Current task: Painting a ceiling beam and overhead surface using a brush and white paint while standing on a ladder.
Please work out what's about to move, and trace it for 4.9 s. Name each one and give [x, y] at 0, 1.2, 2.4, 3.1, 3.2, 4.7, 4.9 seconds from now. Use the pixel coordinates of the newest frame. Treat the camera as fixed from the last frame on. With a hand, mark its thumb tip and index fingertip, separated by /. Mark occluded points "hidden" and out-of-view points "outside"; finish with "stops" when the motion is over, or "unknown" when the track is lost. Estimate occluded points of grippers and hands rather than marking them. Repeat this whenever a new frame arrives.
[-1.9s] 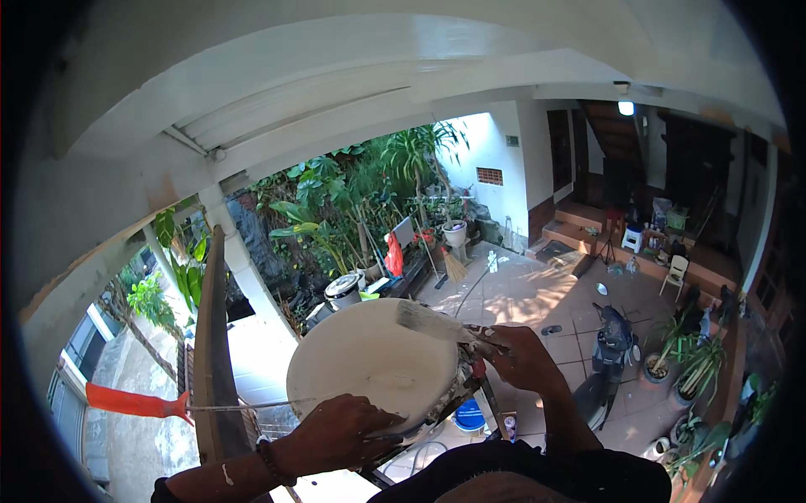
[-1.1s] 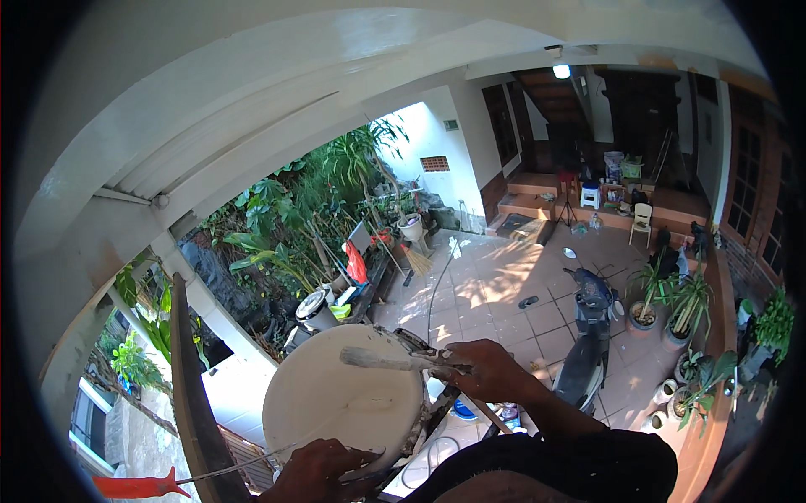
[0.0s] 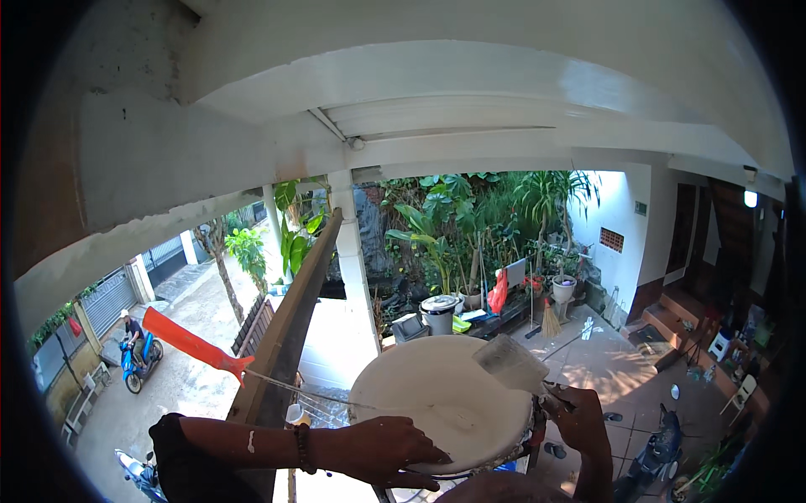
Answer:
wide paint-covered paintbrush: [524, 373] [400, 50] hidden [444, 224] [431, 213] [225, 55] [164, 74]
left hand: [433, 486]/[441, 461] [441, 468]/[448, 445] [420, 462]/[422, 451] [434, 475]/[431, 415] [441, 473]/[438, 414] unknown
right hand: [546, 404]/[543, 394] [479, 108]/[470, 90] [491, 232]/[479, 217] [485, 238]/[472, 222] [484, 237]/[470, 220] [262, 35]/[253, 21] [199, 30]/[195, 21]

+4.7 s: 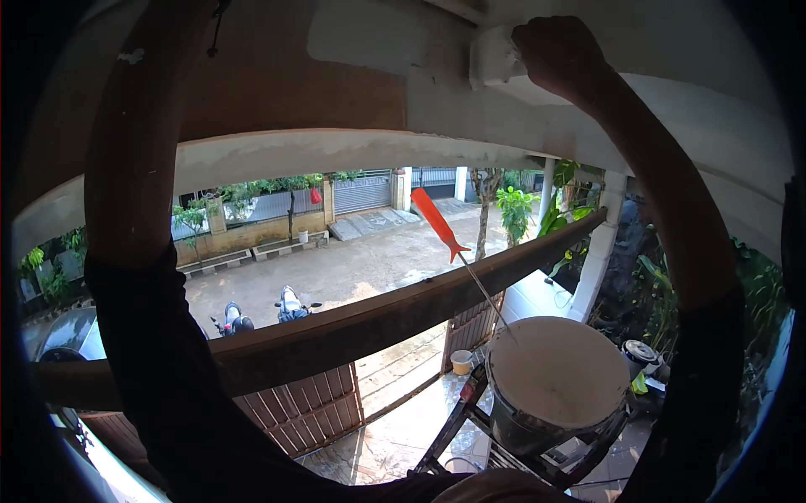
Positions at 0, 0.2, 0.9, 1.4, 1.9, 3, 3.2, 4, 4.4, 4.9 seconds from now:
wide paint-covered paintbrush: [502, 57] [462, 63] [434, 68] [340, 78] [499, 103] [487, 54] [482, 66] [474, 32] [356, 3] [462, 27]
right hand: [526, 48]/[518, 36] [481, 42]/[477, 34] [486, 72]/[486, 64] [409, 79]/[404, 66] [535, 116]/[535, 105] [534, 68]/[535, 54] [491, 51]/[494, 38] [483, 23]/[481, 13] outside [503, 22]/[507, 19]

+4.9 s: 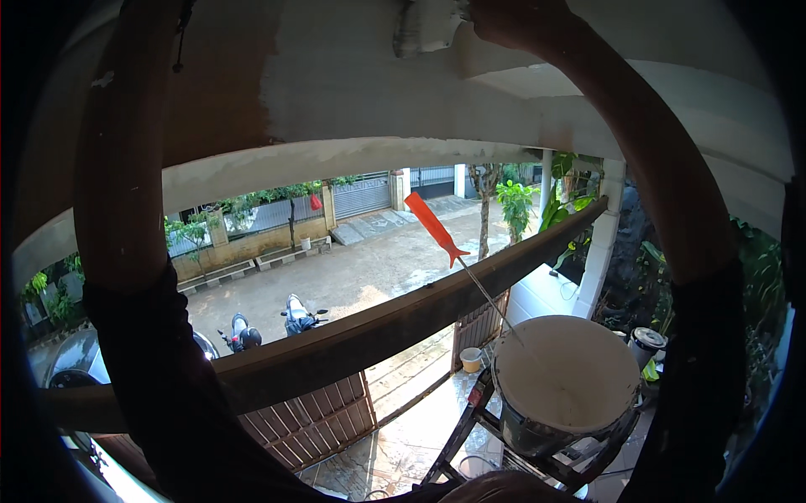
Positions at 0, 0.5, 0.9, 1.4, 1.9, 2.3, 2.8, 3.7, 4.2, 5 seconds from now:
wide paint-covered paintbrush: [436, 21] [444, 25] [347, 8] [438, 28] [340, 9] [421, 28] [374, 56] [524, 117] [407, 94] [551, 125]
left hand: outside outside outside outside outside outside outside outside outside [330, 36]/[351, 5]
right hand: [479, 13]/[483, 9] [465, 64]/[467, 61] [376, 58]/[378, 54] [448, 61]/[454, 59] [401, 39]/[404, 39] [476, 18]/[488, 30] [411, 31]/[414, 27] [544, 126]/[549, 115] [453, 96]/[467, 107] [574, 135]/[580, 132]

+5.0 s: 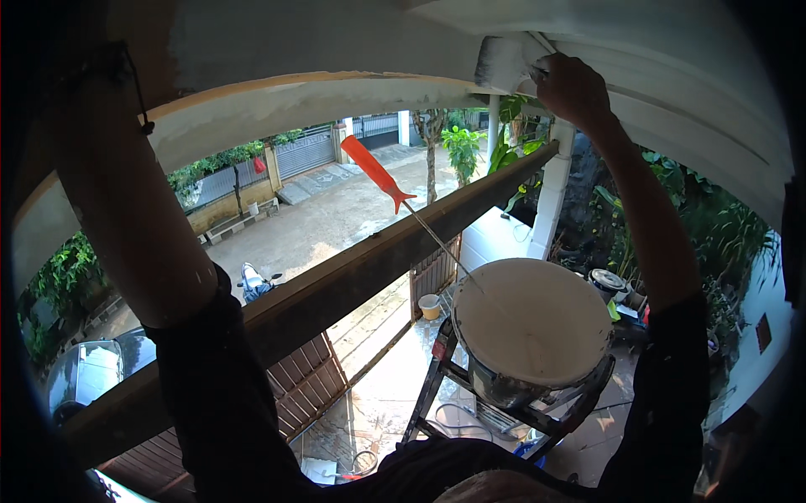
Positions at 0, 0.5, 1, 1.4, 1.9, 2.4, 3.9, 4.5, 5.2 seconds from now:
wide paint-covered paintbrush: [510, 64] [404, 11] [419, 19] outside [560, 151] [564, 262] [513, 349] [566, 323] [582, 321]
left hand: outside [396, 261]/[399, 241] [454, 316]/[451, 297] [488, 333]/[488, 310] [485, 293]/[483, 260] [550, 257]/[559, 251] [461, 310]/[461, 294] [447, 311]/[450, 290] [456, 307]/[464, 301]
right hand: [535, 75]/[542, 73] [458, 5]/[468, 2] [468, 13]/outside outside [605, 180]/[602, 166] [583, 275]/[568, 261] [519, 349]/[522, 339] [578, 328]/[588, 314] [604, 319]/[614, 311]

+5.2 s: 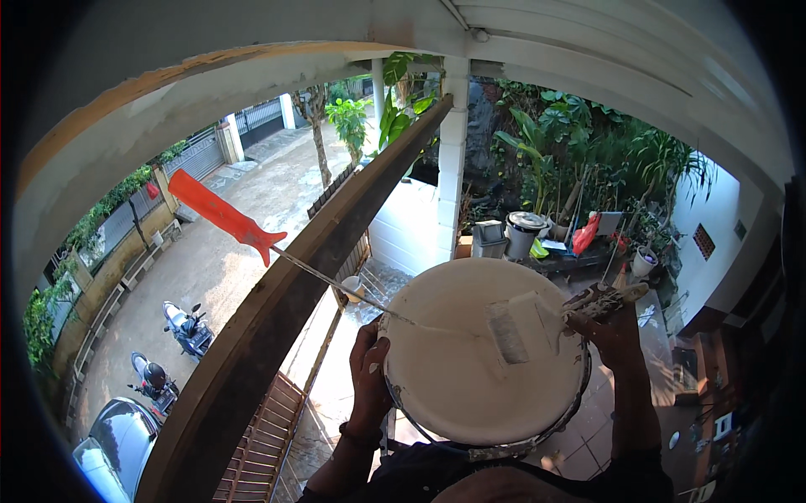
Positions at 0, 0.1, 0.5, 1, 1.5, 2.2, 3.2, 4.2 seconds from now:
wide paint-covered paintbrush: [543, 321] [542, 315] [571, 151] [434, 1] [444, 6] outside [424, 12] [446, 25]
left hand: [385, 341]/[392, 324] [387, 337]/[395, 325] [391, 333]/[400, 317] [399, 339]/[405, 324] [402, 342]/[408, 330] [396, 340]/[405, 326] [399, 341]/[406, 329] [381, 310]/[355, 308]
right hand: [570, 315]/[578, 301] [578, 301]/[582, 290] [608, 159]/[601, 152] outside outside/[453, 2] outside [439, 6]/[442, 8] [457, 25]/[462, 22]

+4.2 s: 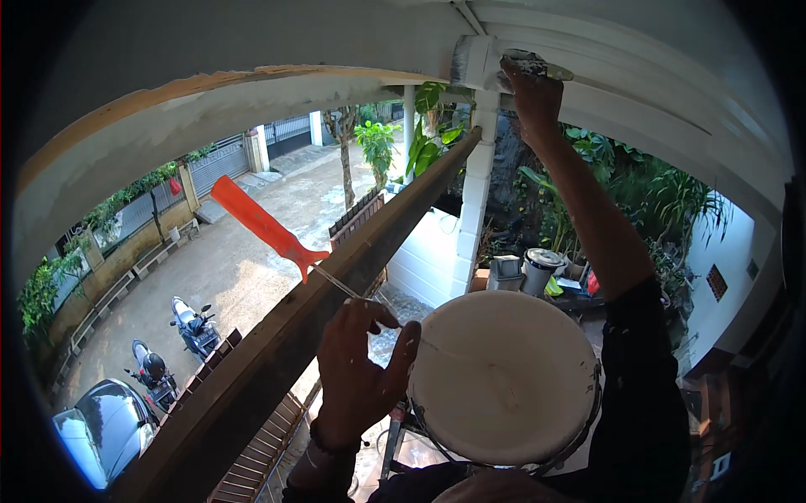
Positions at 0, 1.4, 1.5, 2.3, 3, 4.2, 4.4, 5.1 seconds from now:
wide paint-covered paintbrush: [491, 64] [417, 52] [413, 51] [461, 60] [453, 30] [621, 284] [575, 311] [573, 334]
left hand: [415, 330]/[390, 326] [513, 263]/[487, 260] [514, 263]/[488, 261] [523, 288]/[503, 287] [537, 289]/[503, 271] [259, 327]/[241, 317] [266, 343]/[243, 314] [292, 339]/[215, 298]
right hand: [502, 65]/[506, 62] [439, 47]/[441, 53] [443, 43]/[444, 47] [463, 56]/[469, 59] [497, 15]/[493, 14] [649, 309]/[653, 291] [611, 323]/[616, 306] [604, 339]/[609, 325]

